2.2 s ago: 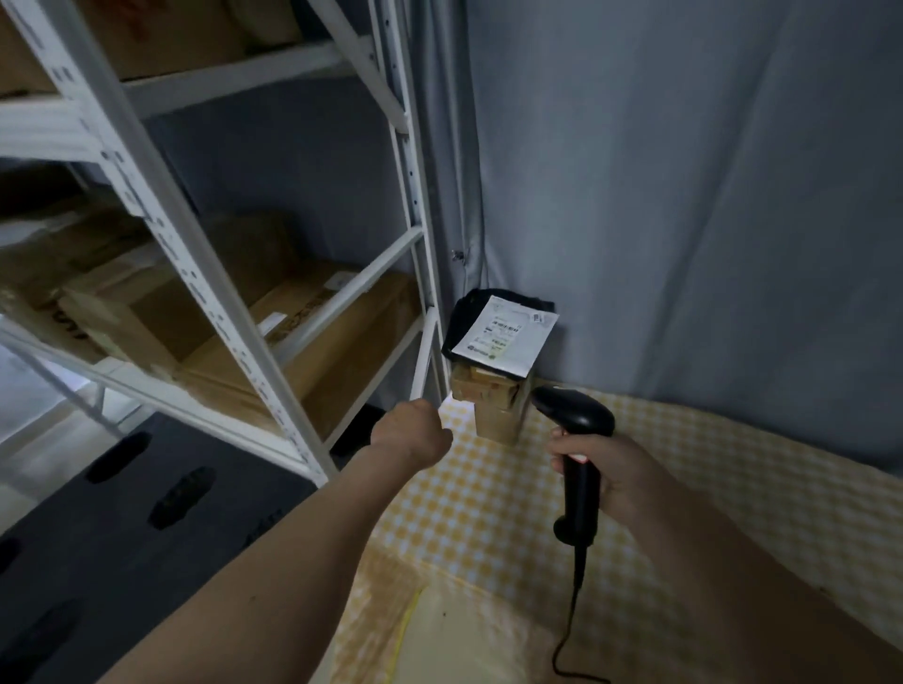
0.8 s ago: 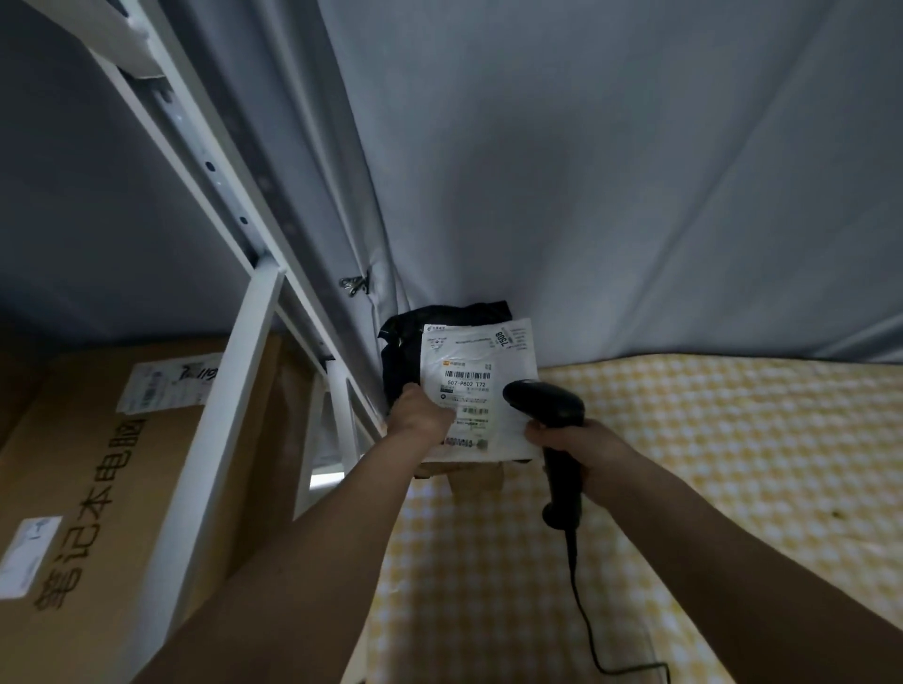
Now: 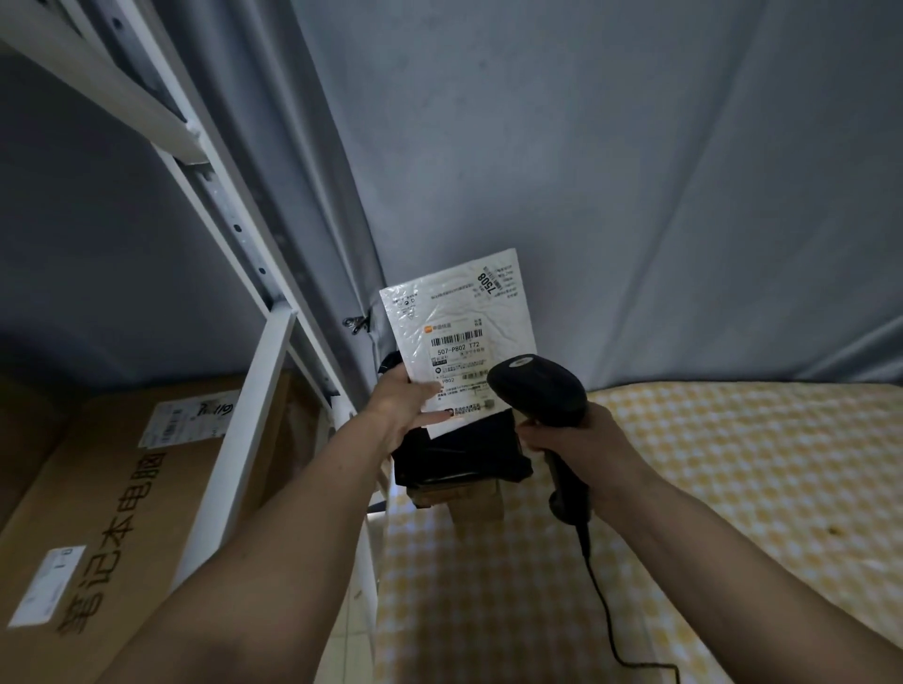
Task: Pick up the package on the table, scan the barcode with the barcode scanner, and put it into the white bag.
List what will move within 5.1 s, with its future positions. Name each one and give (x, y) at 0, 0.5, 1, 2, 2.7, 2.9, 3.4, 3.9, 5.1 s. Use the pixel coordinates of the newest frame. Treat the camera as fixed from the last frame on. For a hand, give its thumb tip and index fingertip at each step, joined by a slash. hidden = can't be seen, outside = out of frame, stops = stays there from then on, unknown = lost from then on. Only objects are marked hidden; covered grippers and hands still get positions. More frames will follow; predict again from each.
black barcode scanner: (556, 420) (569, 429) (792, 523) hidden hidden hidden hidden hidden hidden
flat white mailer: (460, 340) (472, 345) (678, 387) hidden hidden hidden hidden hidden hidden
left hand: (442, 390)/(444, 370) (451, 393)/(453, 371) (605, 413)/(601, 399) outside outside unknown
right hand: (520, 434)/(525, 426) (532, 440)/(535, 429) (735, 521)/(736, 505) unknown

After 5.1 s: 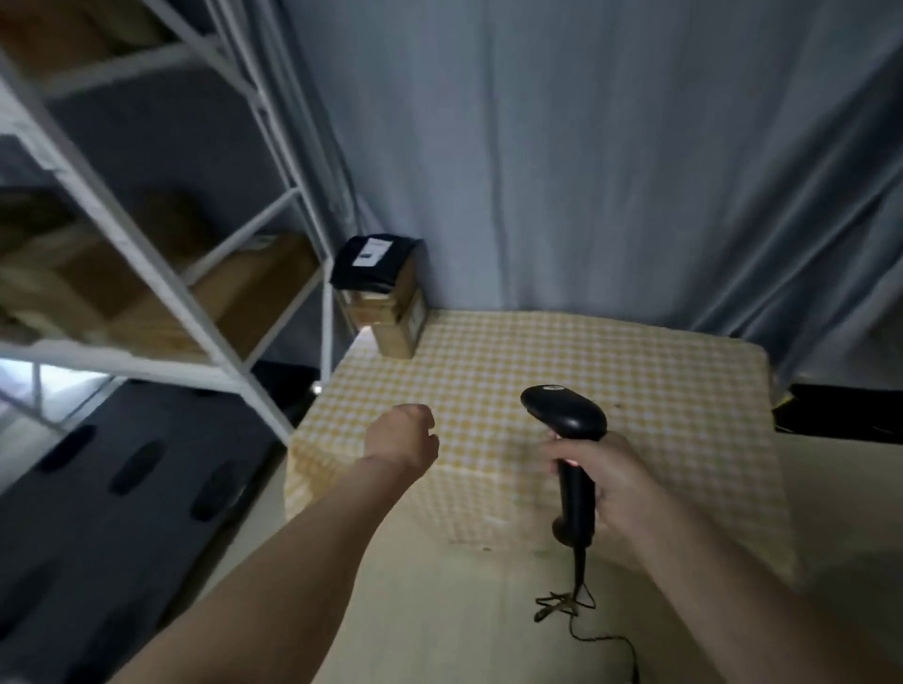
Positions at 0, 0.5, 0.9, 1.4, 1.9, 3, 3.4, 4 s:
black barcode scanner: (574, 451) (384, 421) (365, 375) (402, 286) (410, 267) (381, 256) (396, 247) (390, 238)
black plastic mailer: (374, 262) (374, 262) (374, 262) (374, 262) (370, 258) (387, 281) (395, 265) (405, 262)
left hand: (434, 433)/(432, 422) (249, 459)/(254, 449) (244, 410)/(249, 404) (328, 304)/(328, 302) (350, 268)/(347, 262) (357, 247)/(358, 250) (372, 230)/(380, 229) (366, 227)/(373, 225)
right hand: (536, 457)/(543, 449) (351, 426)/(358, 417) (338, 378)/(343, 370) (381, 290)/(384, 285) (391, 267)/(396, 270) (366, 256)/(371, 254) (381, 243)/(387, 244) (381, 228)/(381, 230)

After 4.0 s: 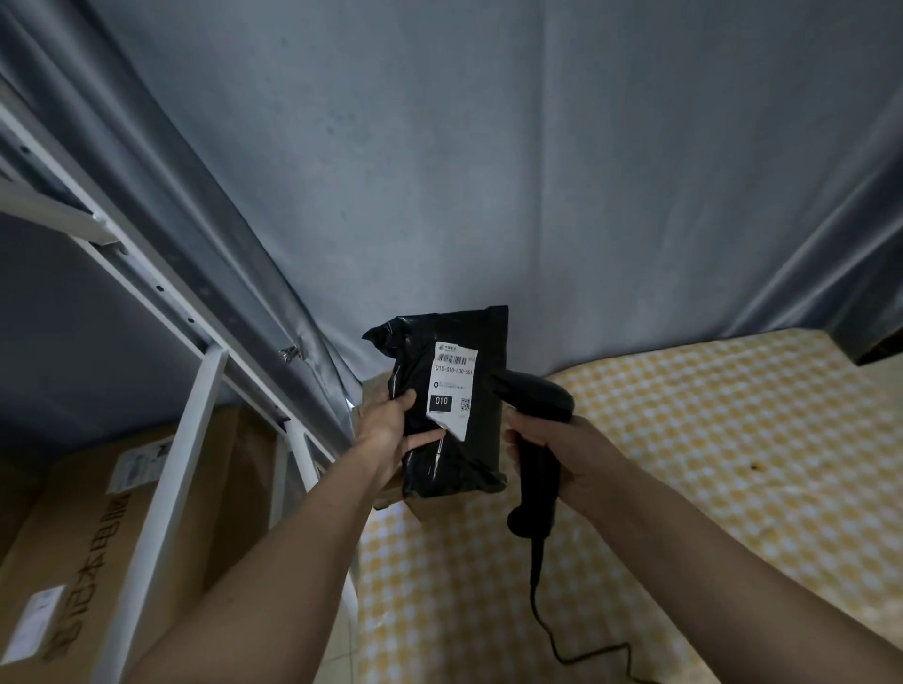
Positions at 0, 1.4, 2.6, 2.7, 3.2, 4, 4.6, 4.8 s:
black barcode scanner: (538, 440) outside hidden hidden hidden hidden outside outside
black plastic mailer: (447, 401) (692, 473) outside outside outside outside outside outside
left hand: (412, 396)/(414, 383) (700, 430)/(699, 428) outside outside outside outside outside outside
right hand: (502, 423)/(504, 426) (857, 562)/(872, 562) unknown

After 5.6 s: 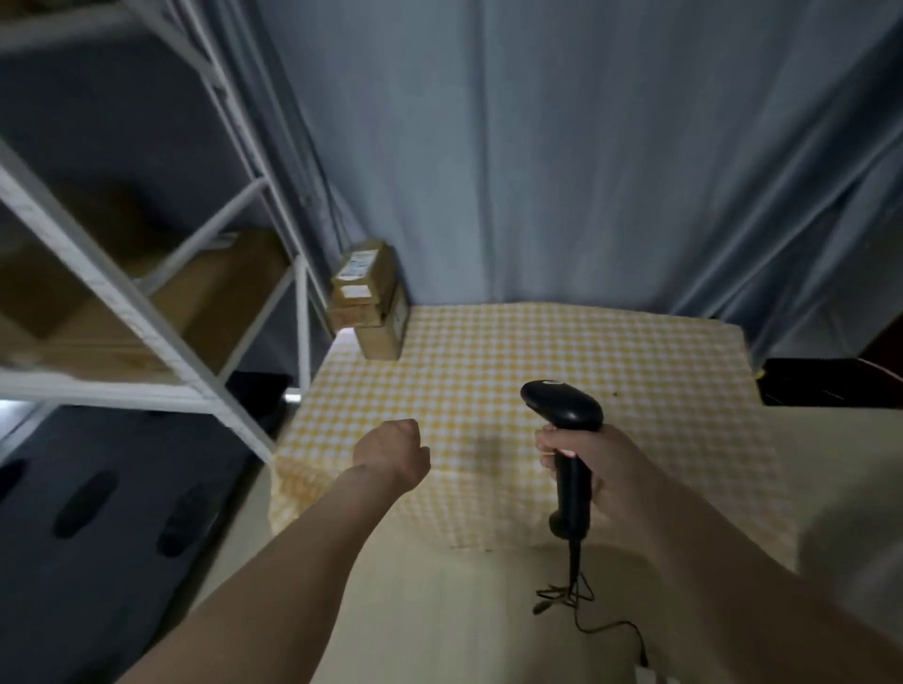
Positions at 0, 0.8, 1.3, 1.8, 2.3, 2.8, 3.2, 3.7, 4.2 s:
black barcode scanner: (570, 444) (418, 338) (403, 278) (374, 247) (372, 254) (388, 241) (389, 213) (378, 204) (382, 203)
small yellow-taped cardboard box: (363, 274) (363, 274) (363, 274) (360, 266) (373, 285) (376, 263) (362, 227) (362, 194) (367, 194)
left hand: (424, 441)/(410, 436) (324, 347)/(312, 343) (334, 303)/(319, 294) (338, 254)/(332, 264) (351, 252)/(355, 271) (362, 250)/(365, 256) (352, 227)/(339, 218) (354, 201)/(333, 189) (358, 201)/(339, 187)
right hand: (534, 444)/(535, 439) (392, 343)/(395, 340) (381, 282)/(383, 280) (357, 249)/(360, 250) (358, 252)/(362, 254) (370, 238)/(378, 243) (366, 212)/(374, 215) (352, 201)/(358, 202) (357, 202)/(362, 201)

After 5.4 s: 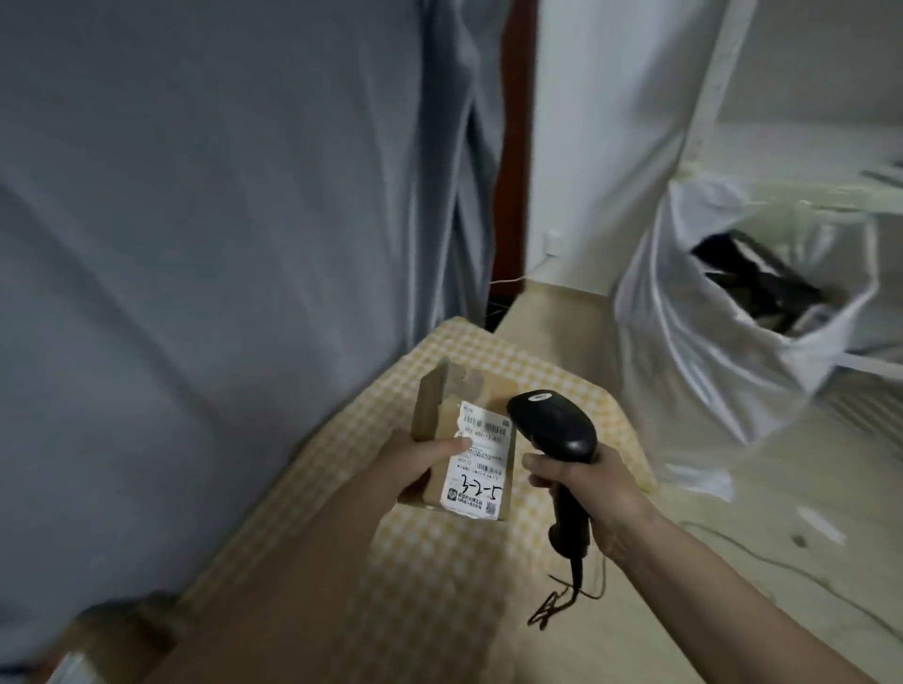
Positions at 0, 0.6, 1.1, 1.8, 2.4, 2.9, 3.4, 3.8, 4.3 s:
black barcode scanner: (563, 457) outside outside (886, 278) outside (863, 241) (735, 291) (670, 454) (606, 608)
small yellow-taped cardboard box: (467, 440) (637, 428) (701, 389) (701, 316) (736, 304) (758, 314) (758, 314) hidden hidden
left hand: (472, 448)/(456, 450) (761, 428)/(694, 405) (802, 352)/(747, 330) (796, 252)/(736, 247) (856, 235)/(819, 225) (795, 247)/(768, 241) (654, 338)/(628, 337) (614, 649)/(576, 649) outside
right hand: (520, 463)/(531, 448) (871, 446)/(869, 436) outside (854, 278)/(861, 272) (901, 253)/outside (843, 242)/(840, 240) (725, 306)/(727, 304) (672, 490)/(653, 478) (609, 671)/(594, 653)

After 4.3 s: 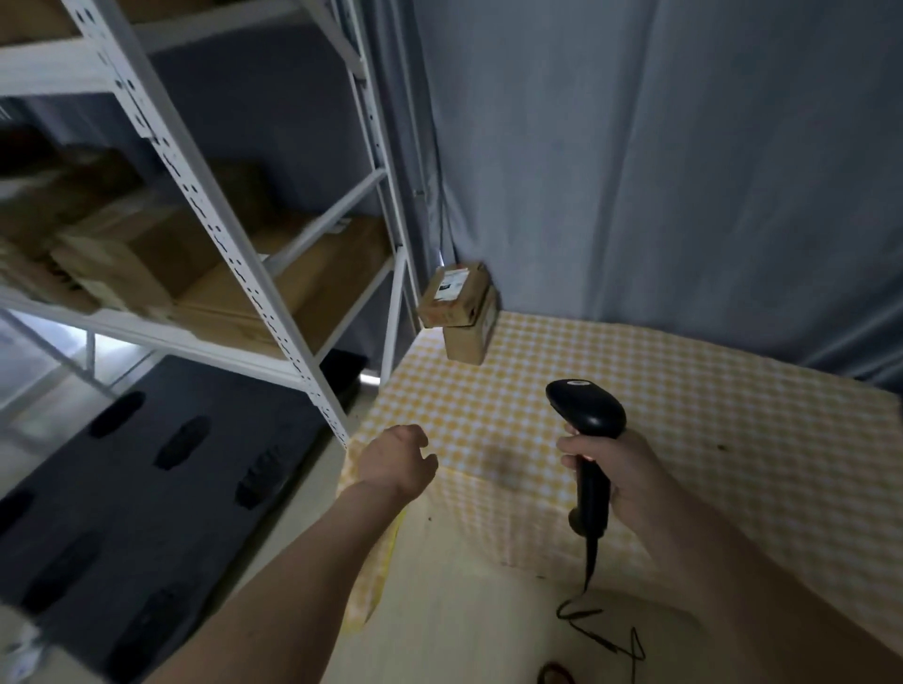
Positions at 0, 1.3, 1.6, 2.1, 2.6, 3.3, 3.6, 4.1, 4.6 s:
black barcode scanner: (591, 443) (487, 271) (472, 277) (475, 288) (479, 247) (490, 220) (511, 233) (590, 296) (809, 542)
flat cardboard box with red print: (454, 293) (454, 293) (452, 294) (456, 298) (463, 263) (479, 238) (491, 247) (579, 286) (764, 454)
left hand: (434, 451)/(425, 436) (432, 289)/(414, 286) (436, 284)/(419, 296) (445, 290)/(447, 301) (447, 272)/(440, 261) (462, 248)/(453, 234) (478, 249)/(464, 241) (553, 283)/(559, 257) (726, 444)/(740, 392)
right hand: (553, 447)/(560, 437) (470, 276)/(473, 273) (456, 275)/(462, 277) (457, 284)/(465, 288) (462, 248)/(465, 247) (471, 219)/(475, 219) (492, 236)/(500, 229) (567, 292)/(579, 287) (772, 499)/(799, 510)

